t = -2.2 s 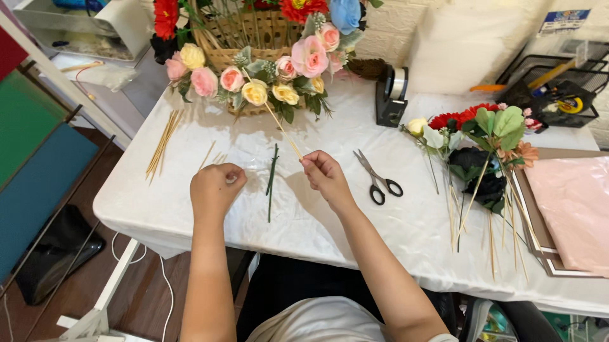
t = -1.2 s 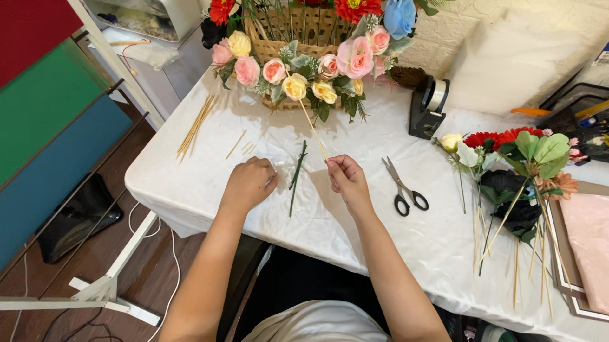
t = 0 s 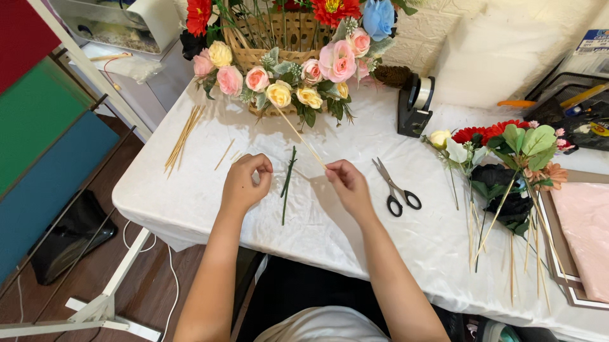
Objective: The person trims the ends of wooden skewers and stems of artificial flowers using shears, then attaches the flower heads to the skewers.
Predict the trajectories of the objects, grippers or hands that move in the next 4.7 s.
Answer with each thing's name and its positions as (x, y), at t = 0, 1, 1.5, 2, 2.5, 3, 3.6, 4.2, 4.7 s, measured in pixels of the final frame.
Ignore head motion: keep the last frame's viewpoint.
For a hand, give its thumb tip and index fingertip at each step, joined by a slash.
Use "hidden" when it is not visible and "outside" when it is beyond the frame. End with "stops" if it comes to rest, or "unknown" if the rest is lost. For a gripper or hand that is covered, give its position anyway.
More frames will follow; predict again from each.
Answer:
wooden skewer: (299, 136) (313, 177) stops
left hand: (268, 174)/(271, 175) (313, 190)/(312, 189) (308, 206)/(308, 207) (312, 213)/(309, 211) (315, 208)/(313, 210) (327, 191)/(325, 200) (327, 196)/(321, 204) (317, 186)/(317, 186) (261, 168)/(263, 171)
right hand: (328, 169)/(326, 166) (315, 190)/(313, 186) (311, 202)/(314, 204) (311, 209)/(314, 209) (316, 202)/(319, 205) (328, 193)/(329, 194) (332, 194)/(332, 194) (329, 191)/(327, 193) (348, 167)/(341, 160)

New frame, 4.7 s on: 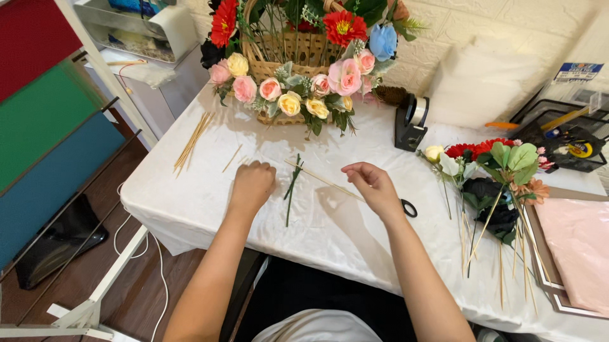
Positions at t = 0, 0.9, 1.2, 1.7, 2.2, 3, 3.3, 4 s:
wooden skewer: (331, 184) (360, 189) (392, 168) (407, 162) (410, 159) (411, 162) (413, 159) (419, 157)
left hand: (267, 173)/(268, 176) (342, 195)/(347, 187) (370, 176)/(370, 176) (365, 172)/(371, 171) (376, 169)/(376, 171) (375, 173)/(377, 176) (377, 172)/(378, 175) (379, 171)/(382, 171)
right hand: (351, 173)/(344, 167) (358, 204)/(362, 195) (389, 183)/(390, 183) (411, 177)/(410, 179) (413, 177)/(412, 180) (415, 179)/(416, 185) (416, 175)/(414, 181) (416, 175)/(417, 177)

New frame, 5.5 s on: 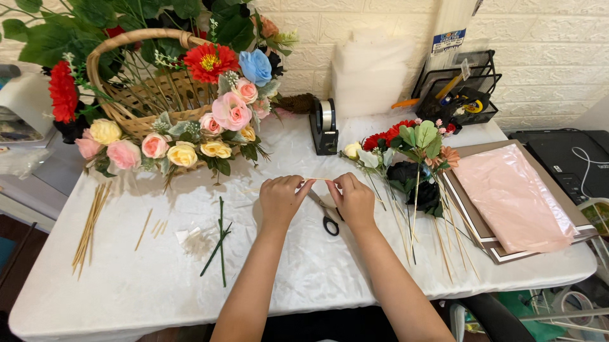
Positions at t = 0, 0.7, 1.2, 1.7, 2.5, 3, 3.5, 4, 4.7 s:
wooden skewer: (318, 179) (299, 157) (300, 170) (307, 168) (317, 179) (313, 179) (312, 179) (312, 184) (315, 185)
black-handled scissors: (324, 209) (324, 208) (352, 201) (374, 170) (361, 179) (364, 181) (367, 184) (363, 187) (365, 190)
left hand: (309, 183)/(301, 184) (284, 175)/(285, 173) (286, 177)/(287, 176) (297, 169)/(298, 169) (309, 180)/(311, 179) (300, 180)/(303, 178) (290, 179)/(301, 179) (289, 183)/(302, 183) (293, 184)/(305, 184)
right hand: (329, 182)/(337, 184) (327, 220)/(330, 202) (359, 222)/(352, 197) (392, 179)/(377, 163) (382, 187)/(373, 165) (386, 190)/(377, 171) (383, 195)/(373, 175) (385, 198)/(374, 176) (384, 200)/(371, 179)

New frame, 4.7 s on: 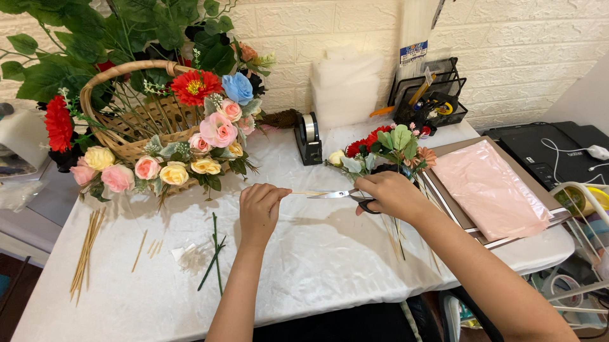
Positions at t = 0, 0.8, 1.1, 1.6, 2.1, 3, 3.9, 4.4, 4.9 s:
wooden skewer: (299, 193) (298, 193) (283, 178) (284, 177) (296, 183) (304, 192) (314, 167) (325, 147) (335, 160)
black-handled scissors: (346, 194) (341, 193) (350, 180) (321, 205) (320, 211) stops
left hand: (278, 193)/(290, 193) (280, 193)/(289, 193) (268, 184)/(274, 182) (270, 187)/(274, 185) (279, 191)/(282, 190) (296, 202)/(295, 203) (311, 183)/(310, 181) (310, 182)/(309, 187) (301, 180)/(300, 184)
right hand: (367, 202)/(352, 183) (362, 205)/(347, 183) (360, 209)/(359, 176) (344, 224)/(338, 202) (308, 177)/(308, 174) (318, 182)/(315, 181) (308, 176)/(308, 175) (317, 174)/(313, 177) (326, 169)/(323, 172)

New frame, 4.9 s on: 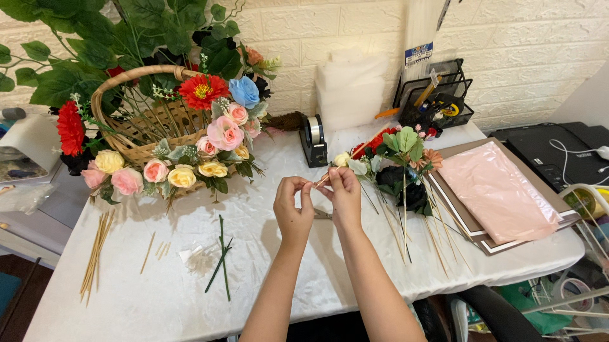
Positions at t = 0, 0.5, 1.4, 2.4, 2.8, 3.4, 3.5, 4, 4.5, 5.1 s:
wooden skewer: (343, 161) (340, 160) (308, 159) (276, 162) (202, 163) (202, 165) (218, 169) (238, 179) (240, 181) (241, 184)
broken wooden skewer piece: hidden (317, 234) hidden (257, 233) stops
left hand: (310, 181)/(309, 185) (303, 179)/(307, 179) (281, 189)/(279, 197) (236, 176)/(237, 180) (172, 165)/(172, 168) (187, 160)/(188, 161) (200, 157)/(201, 157) (215, 152)/(218, 152) (214, 150)/(219, 148) (220, 154)/(221, 151)
right hand: (334, 170)/(331, 173) (327, 174)/(322, 175) (302, 176)/(300, 174) (293, 186)/(282, 184) (257, 182)/(254, 163) (211, 172)/(205, 160) (215, 178)/(215, 169) (231, 172)/(231, 167) stops

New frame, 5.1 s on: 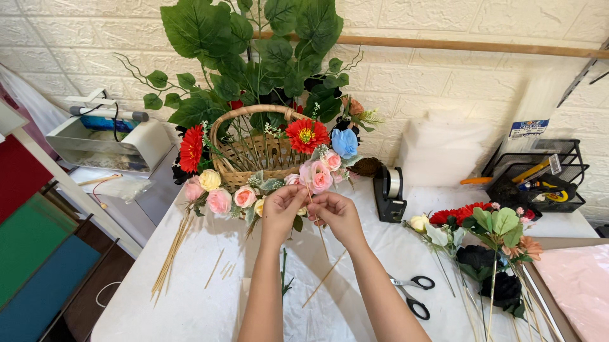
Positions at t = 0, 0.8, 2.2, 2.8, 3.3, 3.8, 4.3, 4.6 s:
wooden skewer: (318, 224) (319, 224) (319, 226) (322, 221) (324, 220) (325, 217) (337, 217) (324, 229)
left hand: (306, 191)/(307, 188) (317, 195)/(316, 194) (312, 194)/(314, 195) (309, 188)/(316, 190) (316, 196)/(315, 196) (318, 204)/(313, 202) (322, 208)/(318, 209) (327, 212)/(323, 215)
right hand: (308, 206)/(310, 202) (312, 206)/(317, 202) (313, 208)/(312, 210) (319, 203)/(314, 206) (320, 200)/(319, 199) (326, 198)/(323, 197) (331, 196)/(323, 199) (331, 196)/(328, 197)

